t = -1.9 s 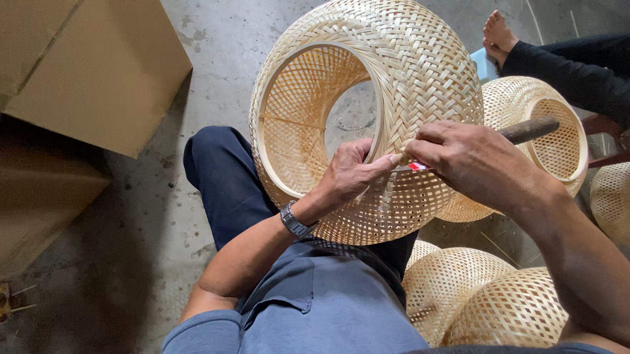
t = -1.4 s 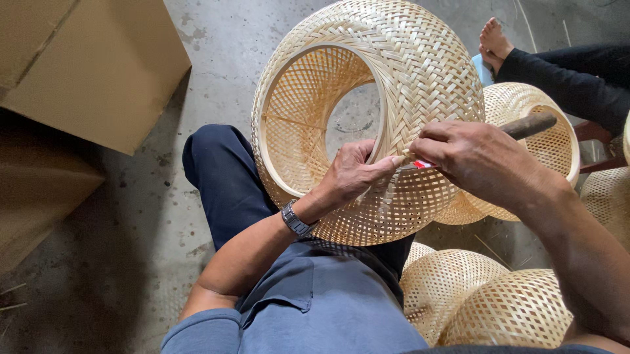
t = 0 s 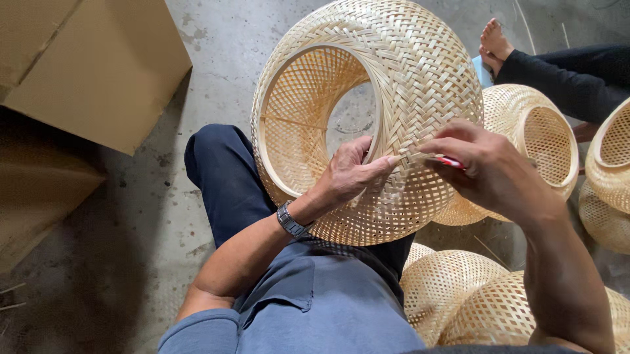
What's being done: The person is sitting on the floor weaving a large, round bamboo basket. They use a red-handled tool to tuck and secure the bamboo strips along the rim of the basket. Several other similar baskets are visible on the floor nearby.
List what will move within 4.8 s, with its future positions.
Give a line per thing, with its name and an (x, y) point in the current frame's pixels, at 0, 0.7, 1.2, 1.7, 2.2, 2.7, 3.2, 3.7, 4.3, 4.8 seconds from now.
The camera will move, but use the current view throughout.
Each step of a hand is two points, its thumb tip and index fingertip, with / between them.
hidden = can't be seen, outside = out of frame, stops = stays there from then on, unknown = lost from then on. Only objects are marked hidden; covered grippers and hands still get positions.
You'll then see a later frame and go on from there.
large round woven bamboo basket: (367, 121) (368, 121) (366, 121) (367, 121) (366, 121) (365, 122) (369, 122) (375, 127) (350, 110) (368, 127)
wooden-handled knife with red band: (471, 165) (469, 167) (456, 179) (464, 175) (465, 171) (473, 158) (481, 143) (513, 109) (481, 162) (467, 161)
left hand: (394, 160)/(394, 162) (393, 160)/(394, 161) (389, 156)/(393, 159) (391, 156)/(393, 155) (392, 163)/(390, 160) (391, 161)/(385, 115) (393, 167)/(401, 137) (382, 120)/(386, 124) (386, 120)/(403, 104) (392, 142)/(412, 132)
right hand: (428, 172)/(420, 155) (421, 188)/(398, 165) (405, 180)/(395, 159) (416, 180)/(405, 153) (403, 180)/(404, 158) (432, 149)/(432, 127) (429, 149)/(427, 131) (481, 97)/(475, 92) (441, 151)/(442, 138) (418, 177)/(405, 166)

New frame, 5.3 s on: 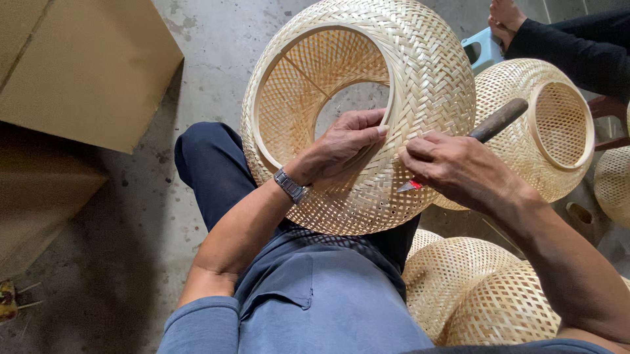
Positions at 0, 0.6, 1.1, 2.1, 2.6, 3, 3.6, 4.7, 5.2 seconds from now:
wooden-handled knife with red band: (464, 147) (463, 163) (464, 149) (460, 149) (454, 145) (456, 148) (450, 143) (447, 165) (500, 133)
left hand: (386, 128)/(407, 119) (383, 128)/(404, 115) (383, 150)/(404, 114) (382, 160)/(402, 113) (380, 161)/(402, 117) (381, 159)/(401, 112) (380, 159)/(403, 118) (381, 161)/(396, 119) (377, 157)/(395, 120)
right hand: (416, 170)/(400, 150) (418, 174)/(406, 153) (419, 163)/(407, 151) (419, 168)/(408, 156) (413, 166)/(408, 157) (416, 167)/(404, 154) (412, 161)/(404, 153) (399, 169)/(395, 158) (457, 125)/(464, 107)

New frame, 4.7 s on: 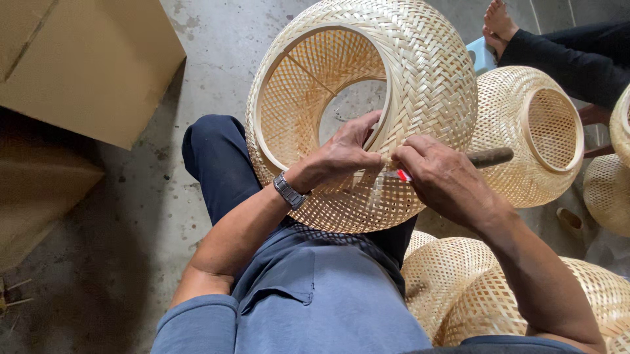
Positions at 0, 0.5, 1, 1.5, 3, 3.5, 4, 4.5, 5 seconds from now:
large round woven bamboo basket: (361, 113) (369, 110) (373, 111) (368, 103) (364, 107) (363, 102) (367, 123) (367, 134) (367, 135)
wooden-handled knife with red band: (451, 165) (504, 135) (508, 136) (436, 236) (469, 205) (471, 195) (502, 180) (497, 167) (477, 173)
left hand: (384, 161)/(400, 119) (381, 156)/(399, 120) (385, 161)/(399, 116) (390, 138)/(396, 92) (394, 136)/(398, 99) (395, 140)/(405, 94) (388, 141)/(400, 124) (389, 148)/(390, 139) (381, 133)/(389, 125)
right hand: (403, 169)/(399, 158) (461, 126)/(468, 108) (481, 108)/(490, 102) (462, 180)/(438, 190) (401, 170)/(400, 142) (417, 157)/(414, 137) (418, 177)/(410, 141) (403, 177)/(384, 147) (401, 161)/(387, 141)

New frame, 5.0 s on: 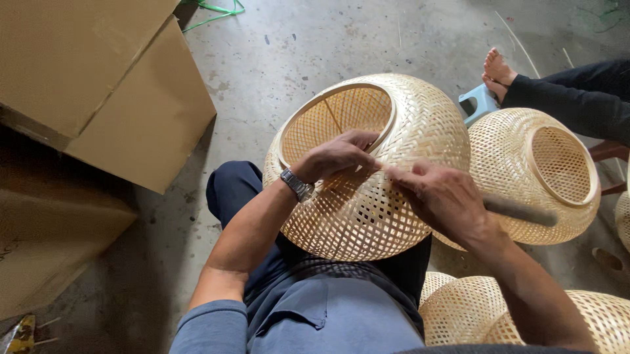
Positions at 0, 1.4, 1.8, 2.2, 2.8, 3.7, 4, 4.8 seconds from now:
large round woven bamboo basket: (367, 166) (364, 145) (357, 136) (363, 140) (372, 145) (361, 138) stops
wooden-handled knife with red band: (471, 198) (470, 196) (453, 217) (452, 230) (453, 248) (453, 229) (442, 213) (454, 213)
left hand: (379, 165)/(387, 157) (355, 127)/(371, 121) (377, 141)/(385, 134) (380, 149)/(385, 142) (383, 166)/(390, 137) (380, 166)/(379, 122) (374, 164)/(381, 135) (386, 167)/(392, 142)
right hand: (399, 189)/(385, 171) (444, 162)/(454, 138) (436, 184)/(443, 158) (438, 196)/(449, 172) (471, 201)/(462, 200) (469, 200)/(450, 186) (417, 190)/(428, 167) (396, 186)/(393, 161)

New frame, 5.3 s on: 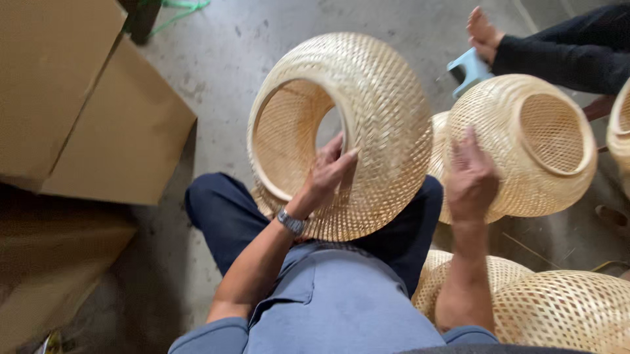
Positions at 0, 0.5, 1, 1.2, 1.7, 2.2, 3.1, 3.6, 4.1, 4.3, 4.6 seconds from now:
large round woven bamboo basket: (340, 136) (355, 132) (352, 131) (350, 131) (351, 131) (350, 133) (345, 132) (344, 130) (348, 118) (348, 138) (355, 163)
wooden-handled knife with red band: (466, 177) (449, 193) (467, 192) (463, 191) (469, 186) (467, 183) (461, 192) (448, 194) (457, 193) stops
left hand: (357, 153)/(362, 138) (367, 162)/(367, 132) (365, 165)/(366, 130) (365, 165)/(365, 129) (366, 169)/(367, 131) (367, 171)/(368, 133) (368, 168)/(368, 142) (366, 161)/(369, 142) (369, 152)/(365, 145) (368, 161)/(361, 158) (372, 166)/(359, 170)
right hand: (453, 142)/(471, 123) (410, 175)/(415, 151) (395, 180)/(415, 177) (387, 181)/(412, 178) (389, 179)/(413, 179) (392, 178)/(412, 177) (386, 186)/(377, 154) (391, 177)/(377, 157) (394, 178)/(382, 164) (399, 197)/(378, 164) (397, 208)/(370, 181)

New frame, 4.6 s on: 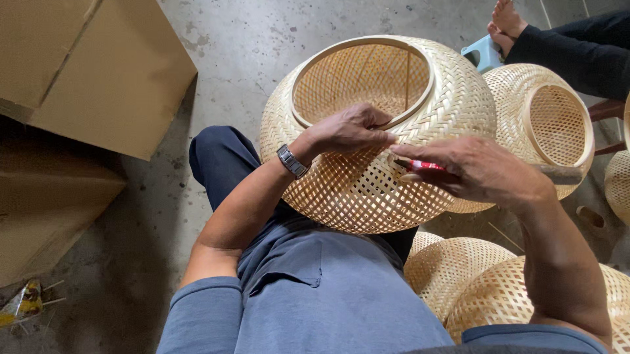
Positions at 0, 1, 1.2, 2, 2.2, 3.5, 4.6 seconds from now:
large round woven bamboo basket: (377, 134) (357, 119) (351, 105) (354, 97) (351, 96) (352, 96) (357, 97)
wooden-handled knife with red band: (487, 170) (512, 130) (475, 167) (461, 182) (461, 182) (462, 180) (490, 162)
left hand: (396, 139)/(380, 142) (388, 109)/(375, 123) (383, 115)/(389, 101) (393, 126)/(396, 91) (393, 124)/(392, 87) (390, 122)/(390, 84) (394, 125)/(389, 91)
right hand: (417, 185)/(391, 154) (488, 109)/(503, 109) (438, 144)/(442, 112) (407, 155)/(413, 114) (404, 155)/(404, 125) (403, 161)/(398, 131) (479, 110)/(487, 106)

